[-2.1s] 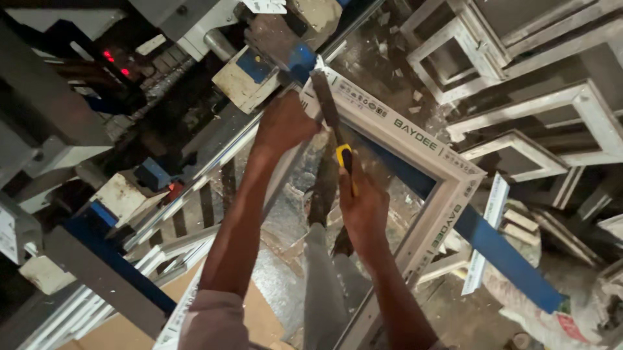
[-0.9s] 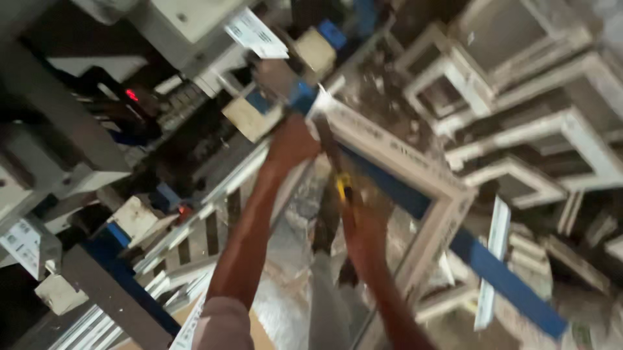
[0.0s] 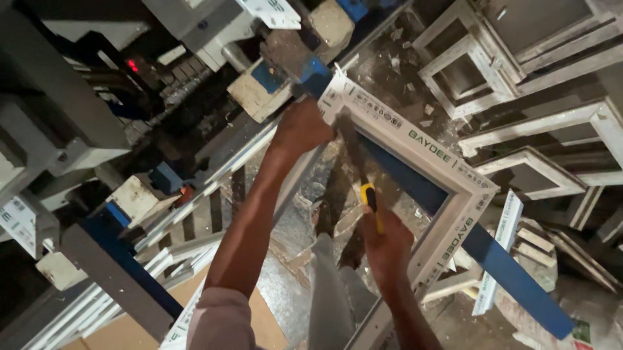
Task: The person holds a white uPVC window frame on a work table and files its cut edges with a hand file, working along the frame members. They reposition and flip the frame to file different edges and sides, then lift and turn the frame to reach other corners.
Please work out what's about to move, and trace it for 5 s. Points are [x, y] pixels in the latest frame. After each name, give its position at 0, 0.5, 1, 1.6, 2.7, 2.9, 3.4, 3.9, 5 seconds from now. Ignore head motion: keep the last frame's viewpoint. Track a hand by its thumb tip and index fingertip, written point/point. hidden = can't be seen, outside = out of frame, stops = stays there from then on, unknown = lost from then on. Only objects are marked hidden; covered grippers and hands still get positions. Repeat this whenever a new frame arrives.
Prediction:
white uPVC window frame with printed film: [328, 253] [325, 252] [324, 245] [333, 262] [323, 255] [326, 246] [305, 292] [302, 233] [283, 254]
yellow-handled hand file: [361, 175] [367, 167] [355, 142] [386, 186] [434, 208] [447, 234] [565, 187] [499, 224] [475, 136]
left hand: [334, 129]/[324, 113] [331, 133]/[322, 113] [333, 137]/[315, 126] [344, 149]/[330, 133] [335, 158]/[312, 138] [260, 235]/[251, 207] outside/[310, 341] [321, 310]/[320, 295] [363, 319]/[360, 302]
right hand: [367, 208]/[374, 190] [372, 203]/[380, 184] [360, 176]/[371, 158] [390, 221]/[401, 203] [430, 233]/[423, 239] [446, 272]/[441, 277] [547, 227]/[542, 226] [502, 250]/[500, 256] [468, 167]/[461, 157]

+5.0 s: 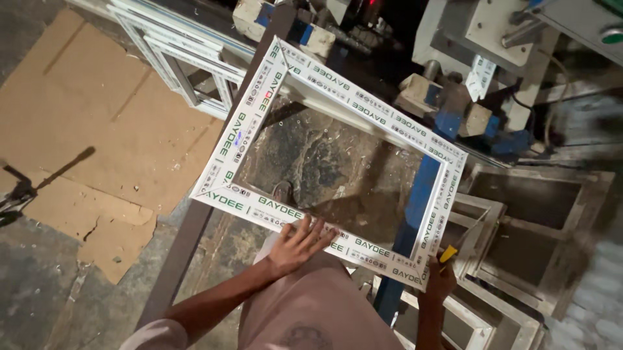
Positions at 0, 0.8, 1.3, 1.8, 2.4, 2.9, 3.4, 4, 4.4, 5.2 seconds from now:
white uPVC window frame with printed film: [333, 165] [325, 157] [322, 165] [327, 169] [329, 167] [330, 168] [333, 180] [327, 175] [327, 175] [334, 179]
yellow-handled hand file: [454, 247] [425, 195] [340, 140] [309, 132] [301, 128] [304, 132] [301, 120] [305, 131] [300, 126] [282, 105]
left hand: [313, 240]/[332, 228] [292, 214]/[305, 197] [238, 58]/[235, 69] [252, 79]/[253, 86] [255, 77]/[256, 85] [259, 84]/[259, 90] [256, 86]/[258, 94] [251, 78]/[253, 84] [253, 78]/[255, 87] [255, 87]/[256, 96]
right hand: [432, 255]/[434, 249] [411, 211]/[424, 209] [339, 170]/[346, 156] [316, 159]/[321, 143] [309, 153]/[313, 136] [311, 157]/[317, 143] [304, 145]/[311, 131] [311, 155]/[316, 141] [308, 150]/[314, 139] [287, 125]/[292, 121]

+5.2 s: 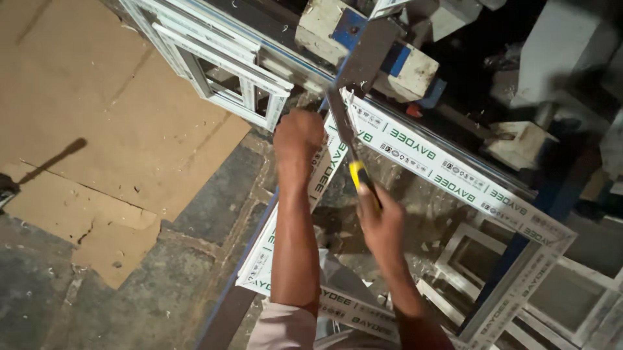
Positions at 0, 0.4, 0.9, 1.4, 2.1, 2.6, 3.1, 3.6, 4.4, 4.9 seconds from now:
white uPVC window frame with printed film: [401, 243] [400, 246] [397, 247] [397, 248] [398, 245] [399, 244] [401, 234] [401, 227] stops
yellow-handled hand file: [352, 154] [371, 192] [369, 187] [348, 124] [365, 181] [351, 122] [393, 270] [428, 273] [389, 164] [390, 163]
left hand: [311, 118]/[308, 126] [309, 116]/[306, 125] [308, 116]/[304, 127] [310, 117]/[304, 127] [308, 117]/[304, 128] [310, 115]/[306, 125] [280, 79]/[275, 83] [398, 171]/[381, 122] [343, 147]/[302, 116] [337, 148]/[298, 123]
right hand: [361, 186]/[362, 174] [382, 232]/[388, 210] [380, 224]/[385, 204] [359, 171]/[361, 158] [377, 219]/[379, 201] [369, 158]/[357, 160] [388, 303]/[391, 308] [423, 303]/[424, 315] [398, 195]/[404, 173] [399, 196]/[405, 171]

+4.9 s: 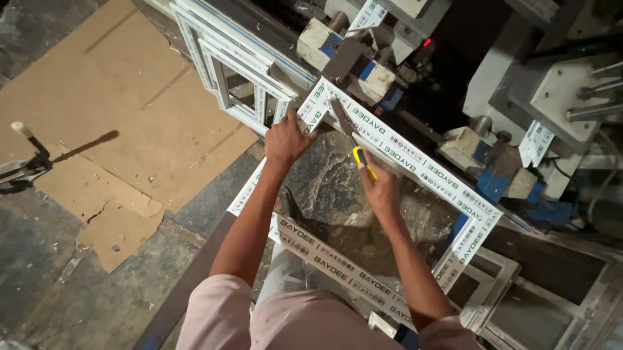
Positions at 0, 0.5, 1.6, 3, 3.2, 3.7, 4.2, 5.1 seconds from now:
yellow-handled hand file: [354, 142] [346, 123] [337, 159] [332, 146] [330, 145] [328, 144] [328, 134] [362, 231]
left hand: [318, 131]/[291, 110] [315, 134]/[292, 113] [318, 122]/[300, 111] [319, 128]/[298, 116] [317, 127]/[298, 118] [318, 127]/[297, 111] [318, 126]/[299, 118] [279, 171]/[274, 155]
right hand: [360, 167]/[366, 151] [350, 144]/[357, 129] [341, 183]/[347, 168] [335, 170]/[342, 154] [331, 165]/[339, 151] [331, 164]/[340, 149] [328, 158]/[338, 147] [338, 234]/[345, 243]

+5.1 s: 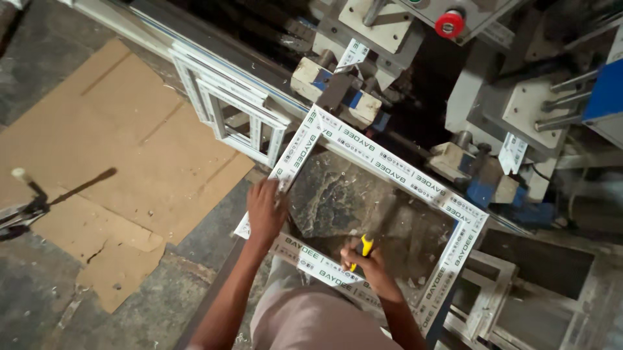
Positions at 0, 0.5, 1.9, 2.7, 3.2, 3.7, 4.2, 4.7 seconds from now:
white uPVC window frame with printed film: [360, 224] [369, 219] [348, 224] [359, 235] [357, 239] [353, 239] [350, 239] [348, 241]
yellow-handled hand file: [366, 247] [398, 157] [425, 281] [414, 254] [405, 257] [409, 253] [452, 242] [405, 258]
left hand: [284, 196]/[278, 182] [323, 265]/[318, 263] [279, 194]/[268, 157] [456, 204]/[447, 200] [441, 211]/[439, 208] [439, 211]/[438, 207] [433, 210]/[433, 206] [431, 211]/[431, 208]
right hand: [344, 252]/[351, 259] [382, 162]/[395, 146] [406, 290]/[403, 289] [397, 267]/[406, 265] [388, 269]/[398, 269] [391, 265]/[401, 266] [438, 255]/[444, 254] [390, 272]/[398, 272]

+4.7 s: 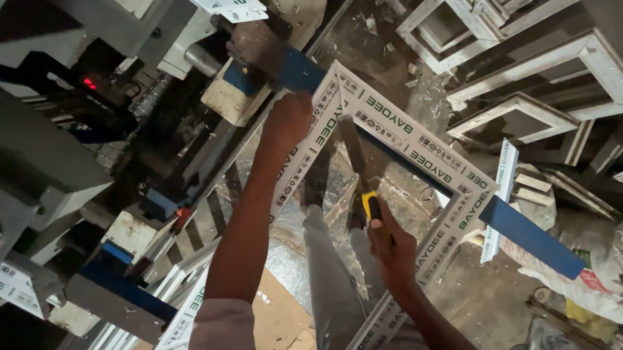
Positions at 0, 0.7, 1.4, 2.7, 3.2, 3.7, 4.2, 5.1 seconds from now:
white uPVC window frame with printed film: [323, 253] [321, 256] [324, 251] [324, 247] [319, 240] [320, 233] [325, 240] [399, 222]
yellow-handled hand file: [364, 183] [365, 177] [358, 172] [347, 134] [341, 120] [347, 122] [354, 220] [439, 230]
left hand: [309, 105]/[303, 102] [308, 99]/[303, 98] [308, 108]/[302, 106] [306, 94]/[299, 88] [301, 81]/[298, 83] [309, 82]/[304, 80] [305, 84]/[300, 80] [390, 119]/[313, 126]
right hand: [376, 222]/[381, 198] [381, 216]/[385, 190] [369, 211]/[375, 187] [356, 169]/[362, 148] [349, 159]/[354, 141] [355, 146]/[353, 142] [362, 258]/[358, 258] [427, 234]/[421, 228]

